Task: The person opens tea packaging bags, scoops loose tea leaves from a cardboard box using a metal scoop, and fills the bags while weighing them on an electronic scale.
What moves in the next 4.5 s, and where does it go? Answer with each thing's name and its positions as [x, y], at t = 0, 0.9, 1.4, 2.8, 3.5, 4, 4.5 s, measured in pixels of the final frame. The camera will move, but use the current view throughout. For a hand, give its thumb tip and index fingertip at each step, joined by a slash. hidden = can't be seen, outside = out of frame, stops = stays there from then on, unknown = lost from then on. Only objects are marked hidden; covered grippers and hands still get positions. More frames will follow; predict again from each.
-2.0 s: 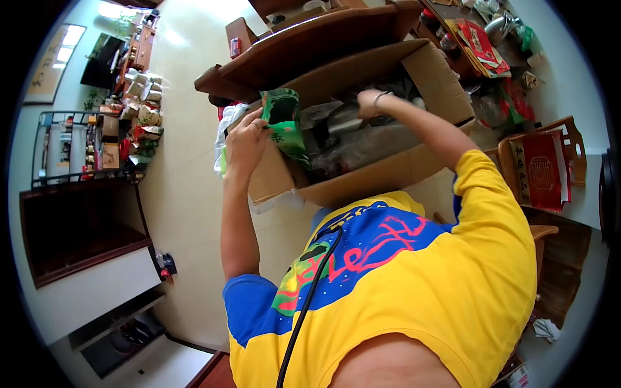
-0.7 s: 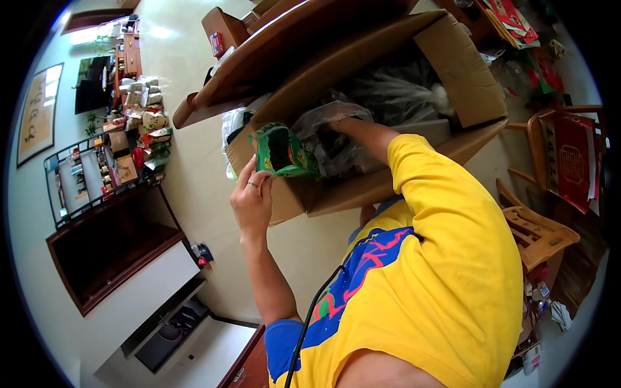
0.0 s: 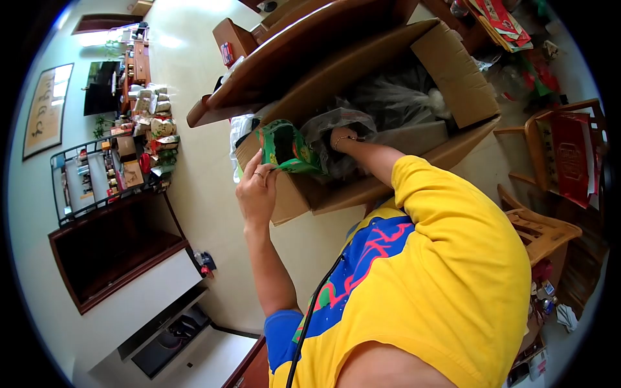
green tea pouch: [290, 150] [292, 155] [297, 150] [301, 147] [310, 137] [322, 131] [315, 143]
metal scoop: hidden [362, 151] [327, 94] [341, 148] hidden hidden hidden
left hand: [276, 170]/[271, 167] [271, 185]/[267, 182] [269, 181]/[265, 175] [270, 179]/[265, 174] [284, 166]/[277, 161] [301, 161]/[294, 156] [261, 188]/[260, 183]
right hand: [336, 139]/[340, 140] [372, 151]/[376, 149] [358, 83]/[376, 83] [340, 142]/[347, 138] [285, 133]/[284, 130] [318, 148]/[311, 137] [296, 182]/[291, 179]

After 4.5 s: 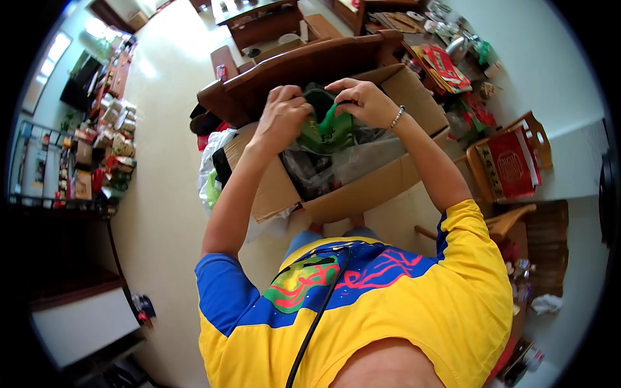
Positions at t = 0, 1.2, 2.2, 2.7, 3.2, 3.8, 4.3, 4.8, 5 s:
green tea pouch: [324, 126] [494, 292] [484, 333] [486, 338] stops
metal scoop: hidden hidden hidden hidden hidden [359, 159] [322, 146] [323, 152] [321, 143]
clear plastic bag of loose tea: [318, 167] [318, 167] [318, 167] [318, 167] [318, 167] [318, 167] [318, 151] [318, 166] [314, 161]
left hand: [307, 118]/[310, 111] [519, 309]/[521, 311] [505, 343]/[508, 346] [507, 353]/[510, 357] [488, 320]/[491, 320] [384, 195]/[383, 189] [322, 163]/[286, 159] [308, 172]/[296, 175] [293, 159]/[293, 164]
right hand: [343, 111]/[339, 109] [512, 335]/[516, 330] [493, 363]/[500, 361] [496, 364]/[506, 362] [488, 337]/[488, 337] [419, 228]/[419, 228] [334, 152]/[334, 146] [331, 152]/[331, 152] [334, 147]/[333, 148]

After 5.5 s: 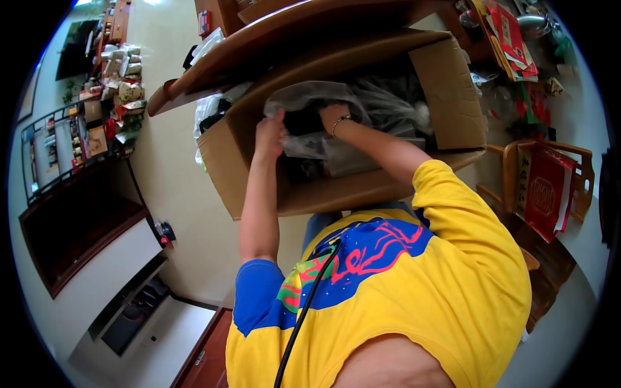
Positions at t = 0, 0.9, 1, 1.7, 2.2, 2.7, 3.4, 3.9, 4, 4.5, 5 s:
metal scoop: [304, 120] [307, 125] [307, 129] [305, 144] [311, 160] [391, 262] [408, 366] outside outside outside outside
clear plastic bag of loose tea: [308, 120] [307, 125] [306, 129] [300, 143] [311, 151] [311, 151] [311, 151] hidden hidden hidden hidden
left hand: [281, 110]/[277, 122] [283, 125]/[264, 113] [278, 129]/[258, 114] [268, 141]/[248, 124] [280, 108]/[299, 108] [389, 165]/[402, 166] [462, 323]/[463, 321] outside outside outside outside
right hand: [329, 119]/[328, 119] [331, 130]/[336, 127] [334, 136]/[338, 132] [342, 159]/[348, 152] [346, 185]/[352, 178] [392, 264]/[392, 260] [396, 355]/[396, 352] outside outside outside outside

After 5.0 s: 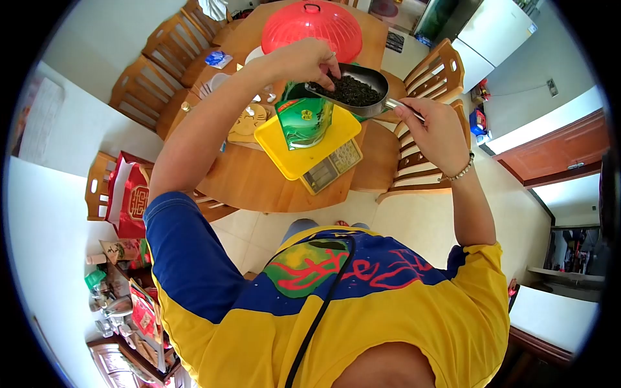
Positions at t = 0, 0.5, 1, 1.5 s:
left hand: [331, 89]/[336, 76] [319, 86]/[326, 75] [331, 93]/[336, 82] [317, 87]/[322, 82]

